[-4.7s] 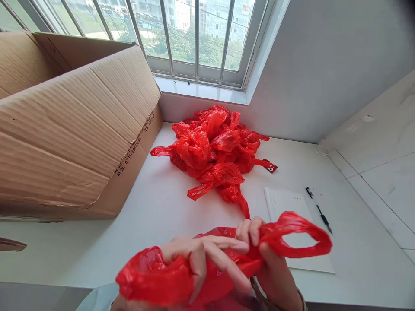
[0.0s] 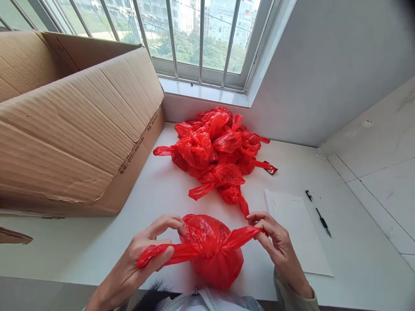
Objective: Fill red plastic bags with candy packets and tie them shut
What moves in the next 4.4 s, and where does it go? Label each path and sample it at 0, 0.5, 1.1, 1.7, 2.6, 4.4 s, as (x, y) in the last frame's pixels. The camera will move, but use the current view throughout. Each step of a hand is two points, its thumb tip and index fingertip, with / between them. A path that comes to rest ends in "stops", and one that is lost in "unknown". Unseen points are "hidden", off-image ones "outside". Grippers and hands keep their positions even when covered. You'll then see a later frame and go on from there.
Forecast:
red plastic bag: (213, 249) (215, 252) (207, 267) (210, 259) (216, 268) (186, 210)
left hand: (173, 244)/(173, 265) (197, 242)/(193, 277) (223, 274)/(225, 280) (213, 252)/(193, 268) (217, 264)/(223, 259) (184, 214)/(192, 218)
right hand: (257, 230)/(255, 239) (236, 218)/(241, 232) (218, 305)/(205, 290) (244, 262)/(232, 265) (220, 244)/(210, 241) (199, 223)/(193, 224)

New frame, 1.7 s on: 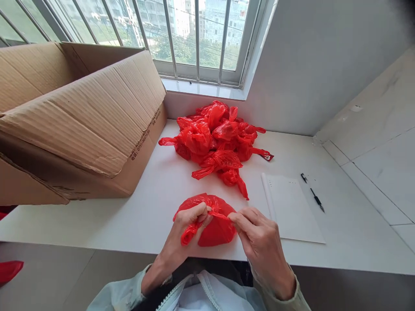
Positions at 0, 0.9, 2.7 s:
red plastic bag: (209, 219) (213, 225) (188, 190)
left hand: (211, 214)/(195, 224) (214, 221)/(219, 217) (187, 190)/(193, 195)
right hand: (238, 221)/(228, 224) (217, 209)/(209, 208) (200, 200)/(195, 201)

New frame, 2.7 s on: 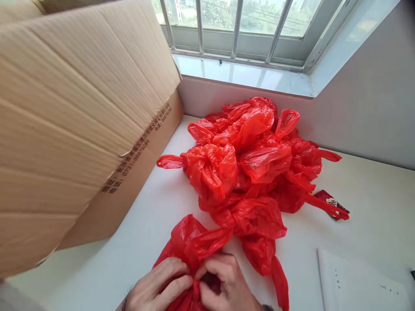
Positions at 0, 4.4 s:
red plastic bag: (187, 263) (149, 187)
left hand: (178, 288)/(192, 285) outside
right hand: (202, 287)/(192, 292) (82, 170)/(93, 167)

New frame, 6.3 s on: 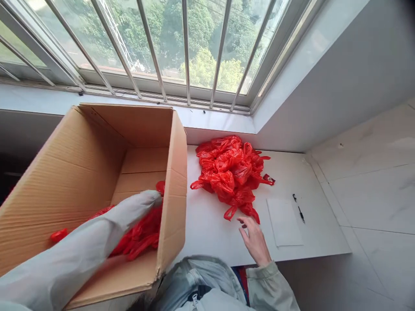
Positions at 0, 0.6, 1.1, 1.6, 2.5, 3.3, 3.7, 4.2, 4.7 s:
red plastic bag: (248, 208) (249, 206) (257, 216) (256, 234) (251, 229) (256, 225) (255, 221) (257, 224) (261, 244)
right hand: (243, 227)/(235, 220) (248, 207)/(249, 205) (264, 226)/(264, 226) (266, 231)/(266, 226) (260, 230)/(260, 225) (257, 223)/(256, 221) (260, 216)/(256, 216) (272, 220)/(267, 219) (275, 238)/(274, 238)

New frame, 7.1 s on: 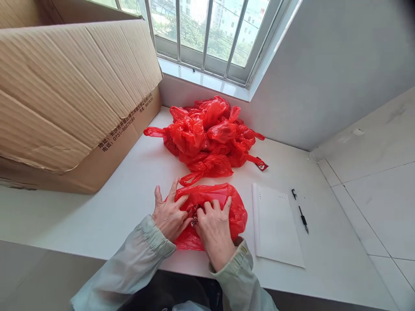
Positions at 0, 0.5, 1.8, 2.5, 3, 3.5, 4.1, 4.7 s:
red plastic bag: (214, 212) (208, 223) (205, 226) (201, 227) (181, 228) (189, 215) (189, 213) (189, 224)
pink patterned candy packet: (215, 215) (211, 216) hidden (212, 215) (201, 215) (207, 206) (205, 209) (203, 212)
left hand: (191, 214)/(187, 220) (191, 230)/(199, 202) (173, 221)/(186, 224) (170, 265)/(173, 230) (118, 270)/(116, 284) (132, 268)/(130, 282) (133, 260)/(138, 271) (122, 277)/(131, 285)
right hand: (198, 218)/(201, 218) (220, 234)/(213, 235) (239, 224)/(228, 210) (218, 233)/(211, 230) (196, 242)/(204, 205) (178, 215)/(175, 215) (196, 203)/(193, 198) (214, 207)/(207, 204)

